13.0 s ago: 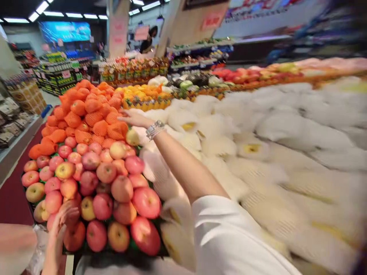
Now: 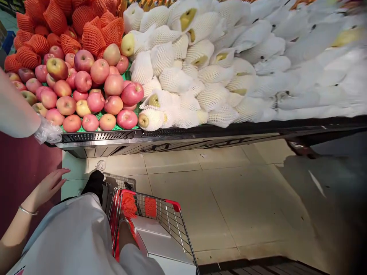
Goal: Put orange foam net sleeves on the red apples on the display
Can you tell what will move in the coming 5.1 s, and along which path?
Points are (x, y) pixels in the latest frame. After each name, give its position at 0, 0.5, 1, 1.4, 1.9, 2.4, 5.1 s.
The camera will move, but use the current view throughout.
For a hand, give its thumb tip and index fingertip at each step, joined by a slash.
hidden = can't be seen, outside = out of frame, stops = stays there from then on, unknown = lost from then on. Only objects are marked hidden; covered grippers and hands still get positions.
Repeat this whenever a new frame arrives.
orange foam net sleeve: hidden (134, 211) (112, 138) (113, 100) (98, 82) (96, 94) hidden
left hand: (67, 178)/(71, 172) (72, 171)/(76, 165) (102, 142)/(101, 134) (109, 98)/(102, 101) (96, 91)/(87, 94) (91, 104)/(90, 102) unknown

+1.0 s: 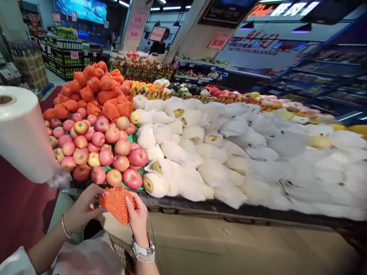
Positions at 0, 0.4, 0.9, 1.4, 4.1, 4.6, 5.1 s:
orange foam net sleeve: (117, 203) (122, 168) (112, 147) (109, 154) hidden hidden (128, 161)
red apple: (102, 124) (102, 124) (102, 124) (102, 124) hidden (126, 155) (125, 162)
left hand: (107, 208)/(107, 196) (120, 167)/(113, 164) (109, 153)/(101, 152) (103, 160)/(101, 155) unknown
right hand: (123, 195)/(120, 195) (123, 159)/(120, 157) (117, 143)/(115, 140) (126, 147)/(121, 148) unknown

